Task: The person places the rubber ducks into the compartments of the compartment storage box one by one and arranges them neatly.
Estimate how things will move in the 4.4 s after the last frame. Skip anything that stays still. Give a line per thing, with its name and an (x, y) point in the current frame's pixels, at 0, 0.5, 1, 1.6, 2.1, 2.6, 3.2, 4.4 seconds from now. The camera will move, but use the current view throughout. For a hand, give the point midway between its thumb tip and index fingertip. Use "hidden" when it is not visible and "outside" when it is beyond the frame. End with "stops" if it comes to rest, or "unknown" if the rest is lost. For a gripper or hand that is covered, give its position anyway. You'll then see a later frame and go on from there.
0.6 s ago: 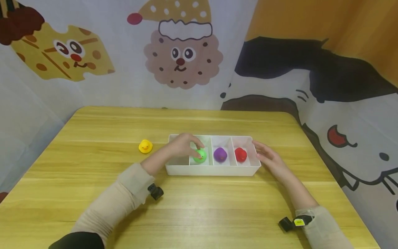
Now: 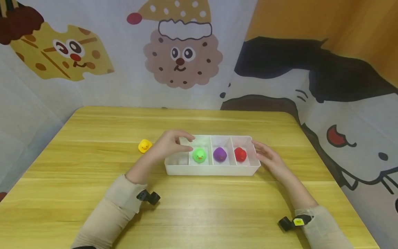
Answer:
yellow rubber duck: (145, 146) (145, 146) (145, 146) (145, 146) (146, 146) (146, 147) (146, 146) (156, 136)
left hand: (194, 145) (175, 133) (158, 129) (145, 136) (144, 143) (146, 145) (146, 144) (155, 134)

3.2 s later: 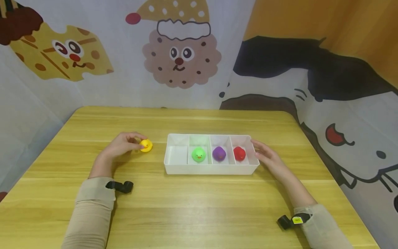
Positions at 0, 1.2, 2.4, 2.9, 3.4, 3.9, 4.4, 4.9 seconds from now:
yellow rubber duck: (146, 145) (155, 136) (175, 146) (176, 149) (176, 151) (177, 153) stops
left hand: (146, 144) (154, 134) (175, 146) (177, 149) (178, 150) (179, 151) stops

